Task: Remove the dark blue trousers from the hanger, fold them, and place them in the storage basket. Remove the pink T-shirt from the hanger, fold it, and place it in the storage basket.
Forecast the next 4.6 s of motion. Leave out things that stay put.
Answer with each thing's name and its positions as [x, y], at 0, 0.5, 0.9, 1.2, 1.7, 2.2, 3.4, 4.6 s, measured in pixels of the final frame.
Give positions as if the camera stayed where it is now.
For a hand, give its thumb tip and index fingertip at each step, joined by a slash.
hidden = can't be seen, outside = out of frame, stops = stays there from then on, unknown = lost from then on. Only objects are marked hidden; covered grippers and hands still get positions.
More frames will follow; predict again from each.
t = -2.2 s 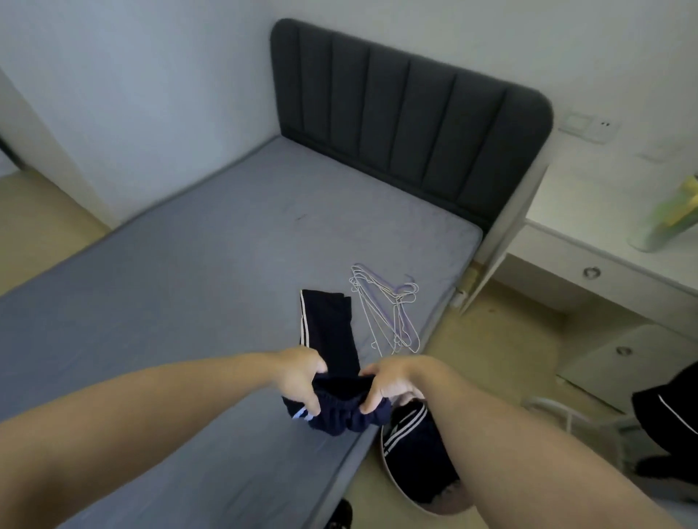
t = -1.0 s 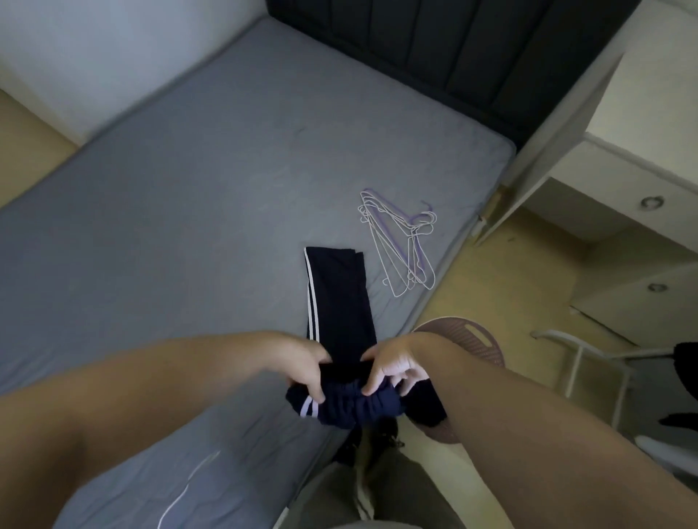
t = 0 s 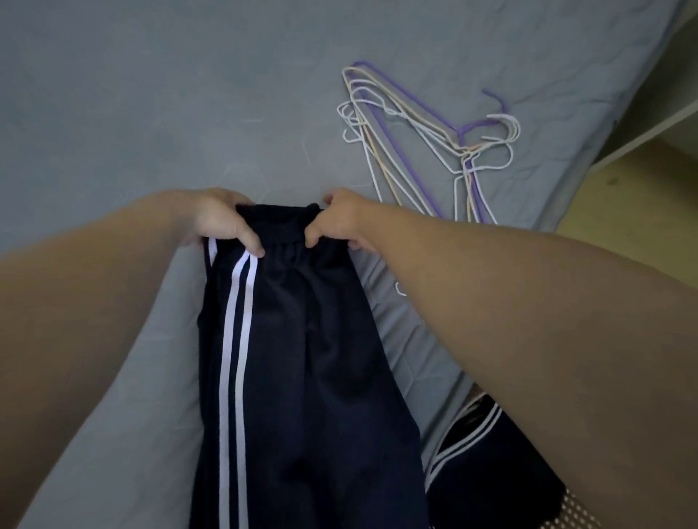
dark blue trousers with white stripes: [305, 376] [308, 324] [304, 374] [303, 372] [344, 397] outside [533, 492] hidden
left hand: [259, 262]/[262, 226] [249, 170]/[241, 129] [235, 469]/[255, 428] [260, 519]/[280, 432] [314, 482]/[332, 458] outside [483, 520]/[505, 504] unknown
right hand: [307, 245]/[320, 215] [327, 166]/[327, 134] [345, 491]/[318, 420] [341, 505]/[320, 423] [391, 502]/[383, 446] outside outside unknown

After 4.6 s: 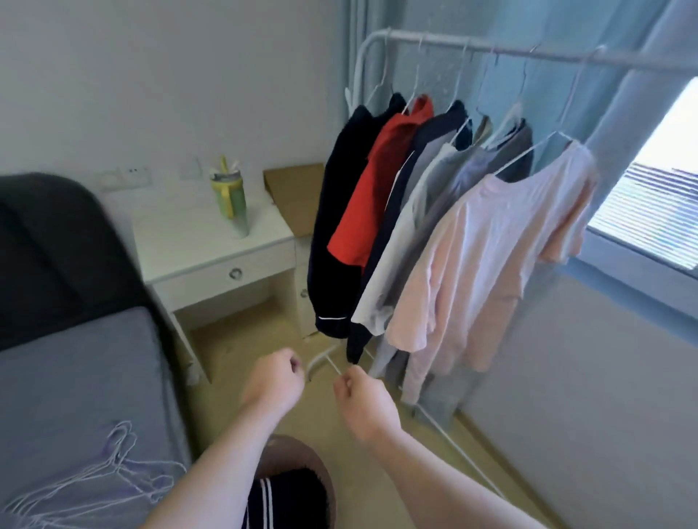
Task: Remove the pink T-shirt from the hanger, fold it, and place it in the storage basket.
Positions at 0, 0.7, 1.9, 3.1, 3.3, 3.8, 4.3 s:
pink T-shirt with dog print: [491, 262] [502, 273] [525, 232] [433, 300] [406, 288] [338, 320] [259, 364]
white wire hanger: [549, 142] [575, 134] [687, 37] [593, 170] [552, 189] [394, 186] [286, 226]
left hand: [292, 364]/[301, 368] [441, 195]/[446, 203] [429, 98]/[429, 138] [396, 118]/[401, 130] [307, 121]/[314, 138] [273, 187]/[290, 199] [157, 220]/[178, 231]
right hand: [343, 378]/[341, 388] [515, 187]/[506, 196] [554, 60]/[547, 101] [467, 141]/[456, 163] [479, 151]/[469, 155] [369, 192]/[361, 195] [256, 223]/[260, 243]

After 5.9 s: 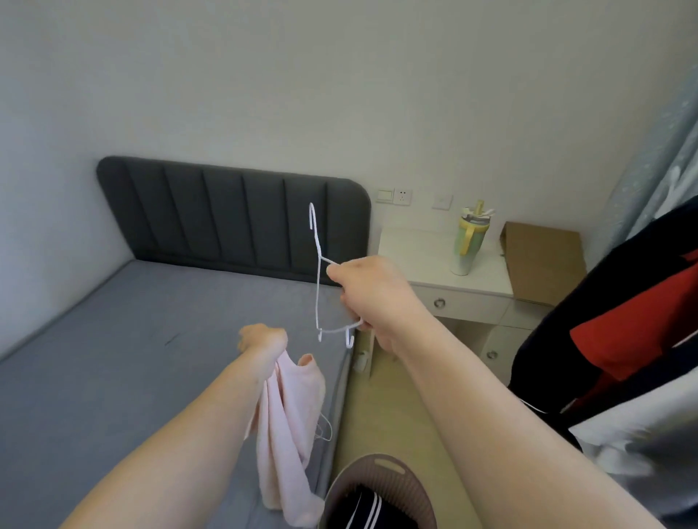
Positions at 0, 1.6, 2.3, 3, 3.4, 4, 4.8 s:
pink T-shirt with dog print: [289, 425] [240, 424] [264, 424] [318, 493] [307, 524] outside [283, 499]
white wire hanger: [322, 284] [223, 411] stops
left hand: [275, 343]/[265, 340] [236, 393]/[236, 402] [231, 354]/[252, 371] [168, 364]/[199, 353] [99, 372]/[141, 355] [264, 350]/[259, 381] [277, 294]/[291, 305]
right hand: [337, 274]/[351, 288] [289, 413]/[291, 407] [274, 408]/[267, 391] [371, 409]/[357, 400] [355, 373]/[349, 373] [287, 384]/[268, 363] [333, 415]/[321, 415]

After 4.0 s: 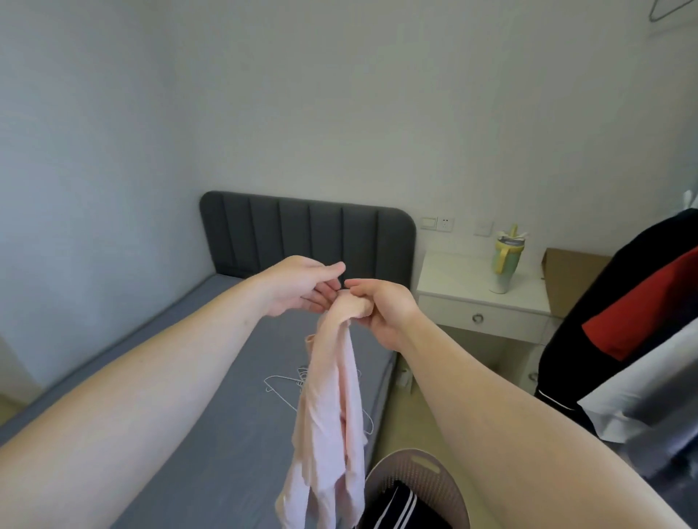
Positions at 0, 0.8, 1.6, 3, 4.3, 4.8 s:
pink T-shirt with dog print: [327, 420] [348, 362] [330, 383] [328, 398] [303, 381] [302, 397]
left hand: [345, 269]/[340, 290] [353, 241]/[360, 247] [282, 265]/[292, 264] [269, 294]/[266, 298] [206, 275]/[206, 285] [208, 286]/[186, 309]
right hand: [354, 296]/[344, 285] [378, 331]/[371, 330] [418, 306]/[410, 295] [406, 299]/[406, 317] [377, 305]/[382, 311] [386, 291]/[405, 318]

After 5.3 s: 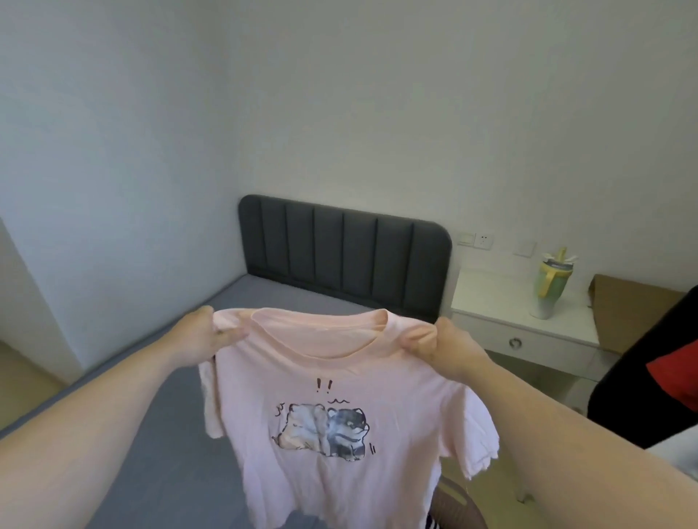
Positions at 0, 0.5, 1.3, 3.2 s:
pink T-shirt with dog print: [333, 425] [308, 423] [262, 472] [277, 496]
left hand: [246, 330]/[214, 333] [204, 340]/[186, 344] [161, 431]/[125, 435] [247, 441]/[242, 426]
right hand: [404, 336]/[433, 334] [397, 337]/[417, 352] [337, 415]/[368, 432] [336, 442]/[346, 446]

